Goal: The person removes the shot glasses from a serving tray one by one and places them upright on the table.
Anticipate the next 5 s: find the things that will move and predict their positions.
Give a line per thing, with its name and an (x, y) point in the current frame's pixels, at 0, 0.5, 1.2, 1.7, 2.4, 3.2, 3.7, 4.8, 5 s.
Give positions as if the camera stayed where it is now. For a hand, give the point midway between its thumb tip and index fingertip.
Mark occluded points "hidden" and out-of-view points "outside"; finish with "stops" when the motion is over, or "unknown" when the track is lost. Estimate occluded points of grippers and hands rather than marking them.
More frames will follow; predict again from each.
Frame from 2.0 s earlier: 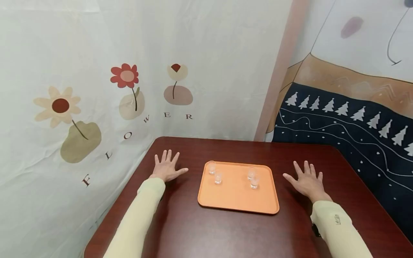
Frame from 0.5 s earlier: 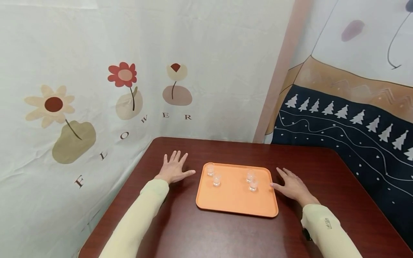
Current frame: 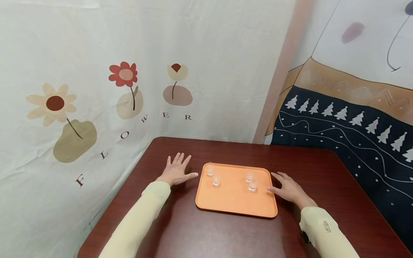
clear shot glass: (210, 171) (210, 171) (210, 171) (210, 171) (210, 171) (210, 171) (210, 169) (199, 159) (195, 159)
right hand: (265, 182) (263, 185) (260, 189) (266, 188) stops

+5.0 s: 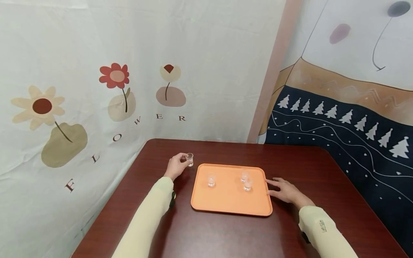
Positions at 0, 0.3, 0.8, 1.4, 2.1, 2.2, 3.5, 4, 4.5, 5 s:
clear shot glass: (212, 181) (212, 181) (212, 181) (212, 181) (212, 181) (212, 181) (212, 181) (210, 181) (206, 178) (195, 173)
left hand: (184, 160) (182, 162) (179, 163) (176, 153) (184, 156) (186, 158) (205, 180) (206, 181) (202, 179) (191, 174)

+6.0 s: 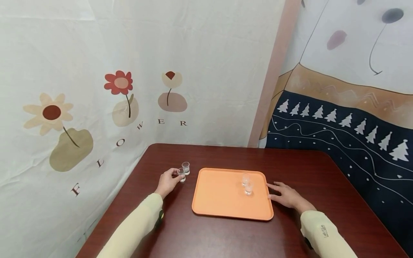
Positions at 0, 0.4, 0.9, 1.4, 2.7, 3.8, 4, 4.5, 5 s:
left hand: (176, 175) (177, 175) (179, 175) (175, 172) (220, 172) (242, 188) stops

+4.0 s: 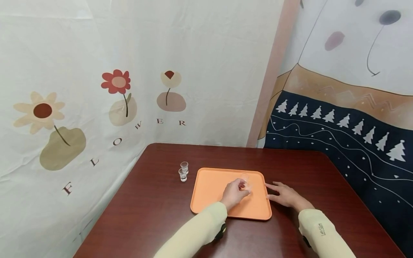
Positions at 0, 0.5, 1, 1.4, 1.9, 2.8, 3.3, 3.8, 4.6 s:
clear shot glass: (247, 189) (247, 190) (245, 189) (238, 186) (227, 181) (200, 179) (185, 181) (179, 183) (179, 182)
left hand: (243, 189) (243, 189) (241, 188) (234, 186) (222, 180) (195, 179) (180, 180) (174, 182) (173, 180)

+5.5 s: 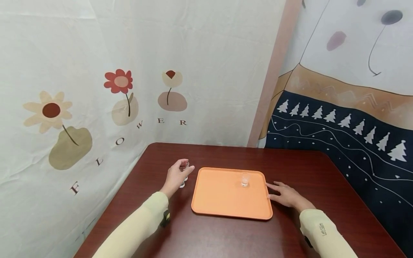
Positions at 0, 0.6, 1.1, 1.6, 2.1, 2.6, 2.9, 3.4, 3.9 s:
clear shot glass: (245, 181) (245, 181) (245, 181) (245, 181) (245, 181) (245, 180) (243, 178) (238, 174) (229, 175)
left hand: (185, 164) (208, 169) (224, 174) (236, 177) (240, 178) (240, 179) (238, 178) (233, 175) (224, 175)

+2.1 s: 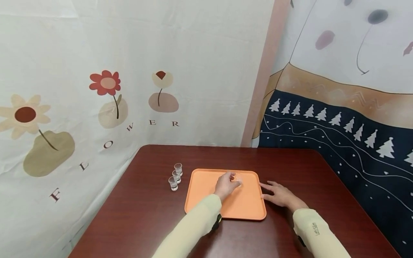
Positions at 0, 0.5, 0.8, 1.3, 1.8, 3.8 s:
clear shot glass: (238, 182) (238, 181) (236, 179) (231, 175) (222, 176) (169, 193)
left hand: (234, 179) (234, 180) (231, 179) (226, 176) (217, 177) (163, 193)

